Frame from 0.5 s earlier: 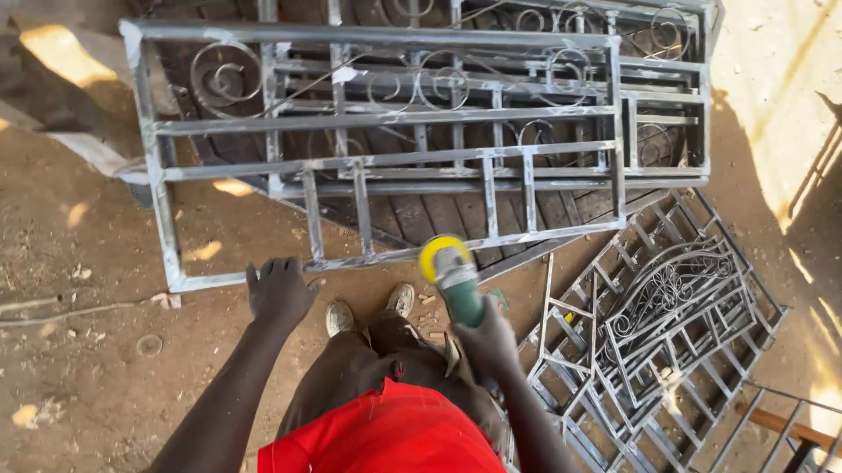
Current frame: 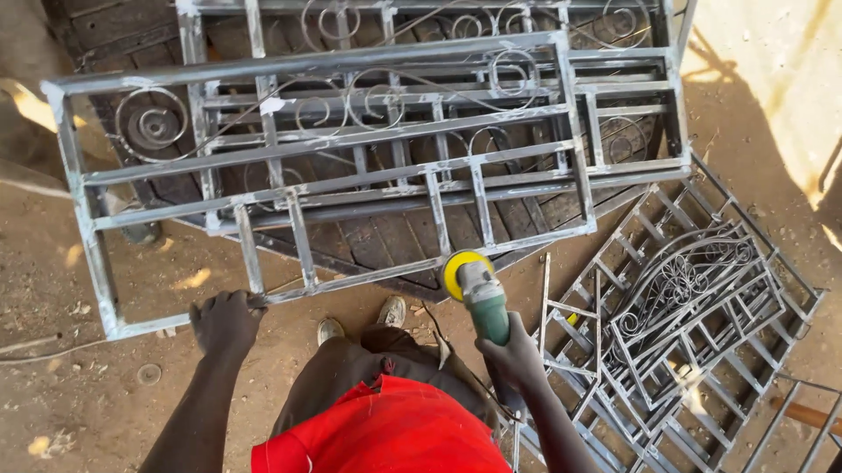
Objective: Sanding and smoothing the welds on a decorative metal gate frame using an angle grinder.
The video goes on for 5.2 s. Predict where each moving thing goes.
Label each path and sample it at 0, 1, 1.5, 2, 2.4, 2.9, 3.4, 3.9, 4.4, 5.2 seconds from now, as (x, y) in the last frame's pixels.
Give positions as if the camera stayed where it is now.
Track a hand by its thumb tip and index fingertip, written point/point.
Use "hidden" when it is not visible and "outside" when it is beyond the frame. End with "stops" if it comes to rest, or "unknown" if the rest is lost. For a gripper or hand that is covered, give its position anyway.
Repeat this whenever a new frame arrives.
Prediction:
green angle grinder with yellow disc: (485, 310) (460, 245) (516, 276) (505, 201) (488, 200) (515, 189) (521, 200) (519, 189) (469, 198) (399, 218)
decorative metal gate frame with scrolls: (335, 180) (346, 170) (335, 172) (331, 172) (328, 167) stops
left hand: (260, 306)/(250, 296) (265, 304)/(255, 295) (267, 309)/(256, 300) (269, 306)/(255, 297) (356, 292)/(335, 286) (352, 297)/(326, 282) (347, 297)/(323, 284) (354, 294)/(338, 279) (390, 268)/(387, 273) (379, 245)/(417, 261)
right hand: (471, 345)/(492, 323) (456, 278)/(468, 256) (506, 301)/(519, 297) (484, 218)/(513, 216) (468, 226)/(495, 216) (503, 219)/(527, 203) (512, 229)/(533, 213) (506, 219)/(530, 204) (451, 226)/(477, 215) (383, 244)/(406, 241)

